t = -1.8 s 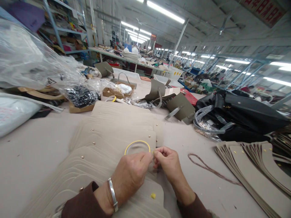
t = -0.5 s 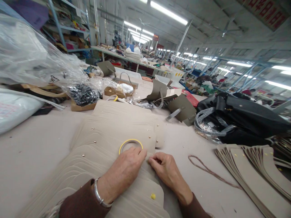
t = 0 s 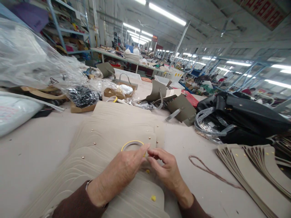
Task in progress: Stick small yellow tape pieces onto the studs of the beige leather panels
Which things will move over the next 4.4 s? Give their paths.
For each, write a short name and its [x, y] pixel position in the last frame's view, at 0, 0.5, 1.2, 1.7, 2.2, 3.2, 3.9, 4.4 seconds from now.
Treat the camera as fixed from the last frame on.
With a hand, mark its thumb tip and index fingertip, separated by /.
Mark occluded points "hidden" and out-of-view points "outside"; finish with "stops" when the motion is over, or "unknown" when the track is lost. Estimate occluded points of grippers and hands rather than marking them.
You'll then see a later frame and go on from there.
left hand: [143, 160]/[149, 146] [141, 157]/[143, 162] [141, 159]/[142, 161] [138, 156]/[141, 160] [140, 156]/[140, 160] [141, 156]/[144, 161] stops
right hand: [151, 158]/[146, 154] [151, 159]/[148, 162] [149, 156]/[148, 161] [152, 156]/[151, 158] [148, 161]/[156, 174] [151, 159]/[148, 160] [150, 152]/[150, 158] [150, 153]/[148, 154]

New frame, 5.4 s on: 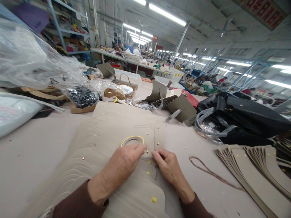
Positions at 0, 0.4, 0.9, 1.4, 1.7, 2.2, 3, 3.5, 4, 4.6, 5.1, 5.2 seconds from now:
left hand: [140, 151]/[146, 150] [145, 157]/[150, 146] [143, 155]/[144, 162] [141, 153]/[142, 156] [140, 155]/[142, 157] [140, 154]/[141, 158] [139, 155]/[142, 157] [141, 153]/[150, 145] [143, 158]/[147, 156] [138, 154]/[140, 158] stops
right hand: [154, 152]/[154, 163] [151, 157]/[145, 156] [150, 155]/[149, 158] [152, 151]/[152, 153] [150, 151]/[149, 157] [149, 155]/[146, 158] [148, 152]/[145, 153] [154, 151]/[149, 150] [152, 157]/[147, 160] [152, 146]/[151, 149] [149, 145]/[148, 148] [150, 145]/[151, 143]

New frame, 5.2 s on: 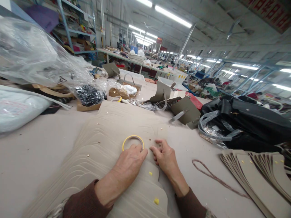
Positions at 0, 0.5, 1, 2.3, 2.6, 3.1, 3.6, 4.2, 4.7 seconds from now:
yellow tape roll: [133, 147] [134, 148] [133, 145] [135, 145] [132, 147] [129, 151] [130, 152] [130, 152] [136, 147]
left hand: [141, 156]/[143, 159] [141, 156]/[144, 158] [141, 151]/[146, 149] [142, 153]/[146, 152] [138, 155]/[142, 158] [135, 161]/[139, 165] [135, 161]/[141, 164] [136, 161]/[140, 166] [144, 155]/[151, 150]
right hand: [153, 146]/[154, 144] [152, 147]/[149, 149] [152, 156]/[149, 159] [150, 149]/[147, 147] [152, 148]/[149, 146] [147, 161]/[147, 166] [146, 161]/[143, 165] [146, 161]/[144, 166] [148, 163]/[147, 170]

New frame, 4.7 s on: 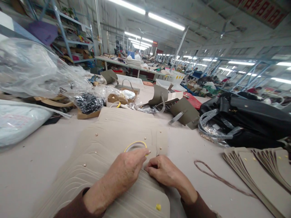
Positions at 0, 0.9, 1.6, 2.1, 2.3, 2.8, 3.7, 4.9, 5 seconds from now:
yellow tape roll: [136, 151] [133, 152] [130, 152] [128, 152] [128, 153] [128, 149] [133, 151] [134, 153] [134, 153]
left hand: [143, 159]/[151, 153] [142, 156]/[143, 163] [137, 159]/[140, 162] [135, 160]/[140, 162] [135, 160]/[140, 162] [137, 154]/[139, 158] [140, 157]/[147, 157] [143, 158]/[143, 165] [143, 158]/[145, 165]
right hand: [149, 167]/[148, 174] [150, 157]/[147, 161] [149, 151]/[148, 154] [153, 150]/[152, 152] [151, 154]/[148, 155] [149, 168]/[149, 172] [154, 151]/[150, 151] [148, 157]/[148, 161] [148, 156]/[148, 160]

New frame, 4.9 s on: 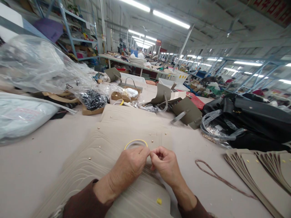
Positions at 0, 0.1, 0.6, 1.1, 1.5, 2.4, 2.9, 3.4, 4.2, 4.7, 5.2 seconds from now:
left hand: [145, 154]/[145, 161] [146, 154]/[147, 161] [142, 157]/[144, 161] [145, 160]/[145, 163] [142, 159]/[145, 162] [146, 157]/[152, 145] [146, 156]/[146, 163] [142, 157]/[143, 161] [141, 157]/[145, 161] [144, 156]/[151, 153] [145, 157]/[148, 153]
right hand: [150, 153]/[150, 158] [150, 153]/[150, 157] [153, 159]/[154, 163] [154, 157]/[154, 153] [153, 159]/[151, 163] [153, 157]/[148, 156] [152, 155]/[151, 158] [154, 151]/[153, 156] [155, 153]/[152, 154] [156, 155]/[152, 156] [153, 156]/[149, 159]

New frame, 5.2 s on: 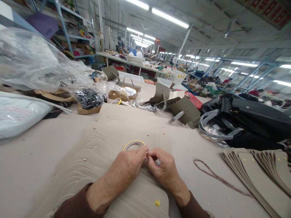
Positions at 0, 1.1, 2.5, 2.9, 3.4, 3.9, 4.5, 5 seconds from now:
left hand: [143, 157]/[147, 154] [139, 155]/[142, 158] [138, 157]/[141, 161] [141, 156]/[142, 161] [144, 155]/[150, 141] [143, 154]/[143, 159] stops
right hand: [151, 157]/[147, 159] [151, 150]/[149, 152] [147, 158]/[142, 161] [151, 165]/[147, 167] [152, 155]/[147, 151] [150, 156]/[147, 158] [152, 144]/[152, 149] [152, 147]/[151, 150]

